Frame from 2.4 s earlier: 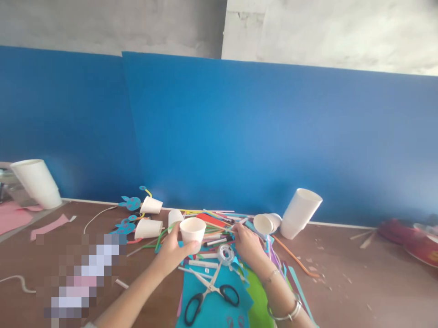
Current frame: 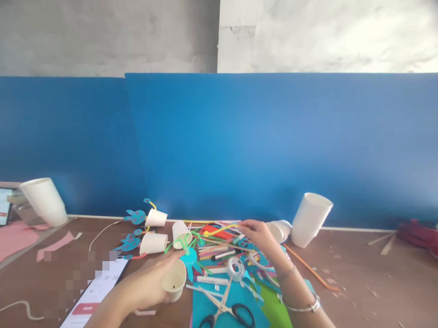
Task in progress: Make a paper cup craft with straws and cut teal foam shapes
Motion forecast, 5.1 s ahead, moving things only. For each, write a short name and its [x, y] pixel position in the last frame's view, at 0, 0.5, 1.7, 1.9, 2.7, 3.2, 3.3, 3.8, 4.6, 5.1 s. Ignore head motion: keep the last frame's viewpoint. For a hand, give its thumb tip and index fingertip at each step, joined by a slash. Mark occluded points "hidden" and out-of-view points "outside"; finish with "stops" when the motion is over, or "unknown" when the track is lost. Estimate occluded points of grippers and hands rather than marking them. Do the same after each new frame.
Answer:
white paper cup with punched holes: [173, 280] [168, 269] stops
yellow bendy straw: [221, 230] [220, 233] [230, 247] [233, 251] [225, 249] [215, 233] [214, 231] [214, 239] [213, 250] [210, 247]
red bendy straw: hidden hidden hidden hidden [218, 222] [219, 222] [225, 220] [232, 246] [226, 243] [225, 237]
left hand: [161, 291]/[181, 251] [203, 241]/[205, 240] [212, 239]/[218, 242] [214, 240]/[216, 252] [220, 237]/[228, 244] [216, 234]/[219, 242] [218, 232]/[221, 237] [229, 232]/[231, 235] [232, 236]/[225, 257] [228, 230]/[221, 249]

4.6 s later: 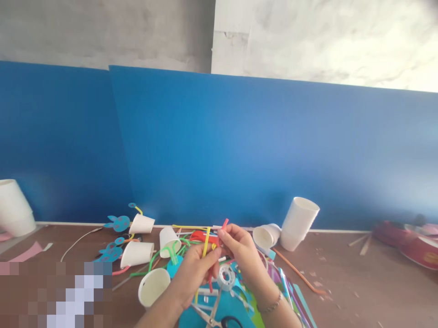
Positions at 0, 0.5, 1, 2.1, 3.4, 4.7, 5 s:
red bendy straw: [216, 252] [215, 246] [212, 252] [211, 251] [220, 240] stops
left hand: [223, 244]/[215, 267] [218, 238]/[210, 258] [218, 238]/[212, 263] [218, 239]/[211, 264] [225, 245]/[218, 274] [220, 243]/[219, 272] [221, 245]/[225, 254]
right hand: [219, 228]/[222, 237] [216, 232]/[219, 242] [217, 232]/[217, 241] [214, 239]/[213, 245] [217, 238]/[221, 251] [214, 240]/[220, 250] [222, 231]/[216, 230]

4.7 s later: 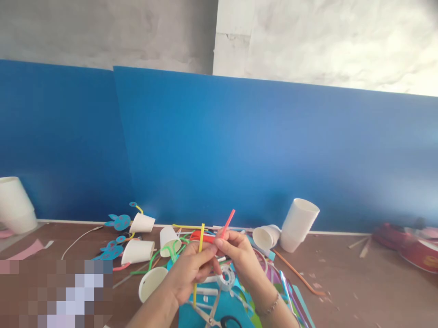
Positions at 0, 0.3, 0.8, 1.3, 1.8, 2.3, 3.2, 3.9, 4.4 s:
yellow bendy straw: [198, 261] [201, 261] [204, 262] [203, 249] [200, 247] [198, 242] [197, 242] [196, 241] [198, 244]
red bendy straw: [218, 241] [220, 240] [219, 260] [221, 247] [218, 246] [216, 243] [215, 242] [217, 241] [213, 241]
left hand: [220, 243]/[219, 271] [222, 245]/[225, 254] [226, 248]/[225, 261] [227, 247]/[225, 247] [223, 247]/[227, 247] [221, 245]/[220, 241] [221, 247]/[221, 250] [214, 241]/[217, 242] [213, 243]/[219, 244]
right hand: [215, 240]/[220, 250] [223, 231]/[217, 230] [217, 235]/[211, 249] [221, 233]/[215, 245] [221, 241]/[222, 246] [221, 244]/[219, 242] [218, 246]/[210, 249] [223, 243]/[218, 242] [220, 245]/[217, 251]

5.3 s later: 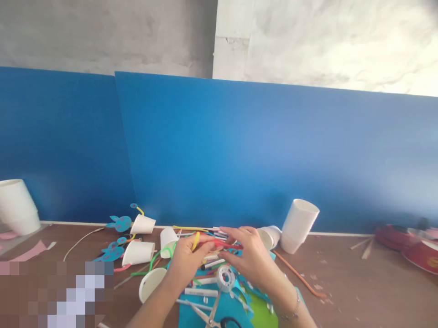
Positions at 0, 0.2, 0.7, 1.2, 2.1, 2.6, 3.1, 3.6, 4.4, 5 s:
yellow bendy straw: [196, 242] [191, 240] [200, 246] [199, 247] [206, 278] [217, 243] [217, 238] [212, 255] [216, 246] [217, 239]
red bendy straw: [219, 242] [223, 237] [219, 242] [220, 240] [229, 244] [234, 244] [228, 242] [233, 245] stops
left hand: [213, 241]/[217, 239] [212, 236]/[214, 236] [221, 245]/[223, 253] [224, 244]/[225, 255] [213, 231]/[232, 260] [220, 241]/[218, 256] [218, 240]/[217, 256] [218, 240]/[219, 257] [216, 238]/[218, 256] [218, 240]/[218, 254]
right hand: [222, 250]/[218, 232] [227, 239]/[226, 234] [220, 238]/[221, 243] [217, 240]/[220, 247] [209, 250]/[212, 258] [217, 234]/[222, 243] [213, 237]/[218, 245] [221, 229]/[225, 240] [218, 232]/[221, 244] [213, 237]/[218, 252]

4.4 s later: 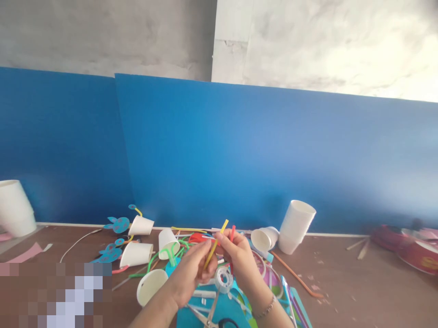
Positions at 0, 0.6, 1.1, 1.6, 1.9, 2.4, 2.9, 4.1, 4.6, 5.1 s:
yellow bendy straw: [214, 247] [216, 240] [218, 240] [220, 241] [218, 240] [218, 238] [219, 239] [194, 235] [193, 235] [195, 240]
red bendy straw: [231, 248] [229, 246] [230, 246] [235, 249] [234, 250] [230, 249] [232, 248] [217, 249] [208, 246] [206, 238]
left hand: [215, 239]/[216, 257] [217, 241]/[217, 255] [216, 240]/[216, 254] [217, 240]/[217, 260] [214, 240]/[216, 256] [216, 240]/[217, 256] [218, 243]/[215, 260] [199, 228]/[204, 234] [208, 230]/[206, 241] [212, 235]/[209, 243]
right hand: [217, 233]/[219, 245] [212, 238]/[217, 253] [215, 236]/[216, 253] [219, 233]/[218, 244] [217, 234]/[218, 252] [214, 237]/[217, 254] [218, 233]/[217, 245] [205, 258]/[203, 245] [210, 261]/[210, 265] [207, 257]/[209, 273]

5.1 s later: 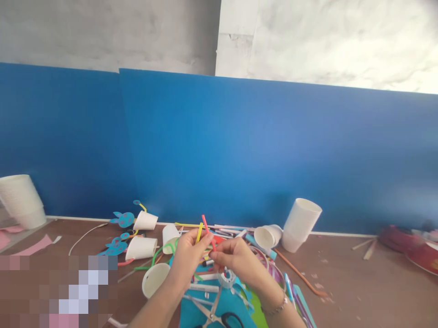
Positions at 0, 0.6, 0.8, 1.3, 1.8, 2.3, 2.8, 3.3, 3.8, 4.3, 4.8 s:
yellow bendy straw: [198, 236] [185, 225] [183, 223] [185, 224] [184, 224] [186, 222] [194, 229] [192, 226] [191, 225] [185, 222] [187, 224]
red bendy straw: [209, 234] [197, 227] [196, 226] [197, 228] [197, 229] [198, 229] [204, 238] [202, 236] [201, 235] stops
short orange straw: hidden hidden hidden hidden hidden hidden [228, 241] [220, 260] [216, 264] stops
left hand: [215, 232]/[212, 239] [199, 221]/[197, 222] [198, 220]/[196, 222] [198, 221]/[198, 226] [198, 220]/[198, 226] [198, 221]/[197, 228] [209, 228]/[202, 237] [205, 226]/[200, 233] [204, 224]/[198, 233] [197, 219]/[193, 227] [200, 222]/[195, 232]
right hand: [210, 253]/[213, 268] [226, 249]/[220, 252] [225, 251]/[219, 250] [213, 250]/[209, 252] [213, 253]/[210, 254] [212, 242]/[210, 243] [224, 233]/[224, 242] [233, 250]/[226, 254] [240, 252]/[226, 253] [235, 238]/[225, 235] [227, 239]/[222, 239]

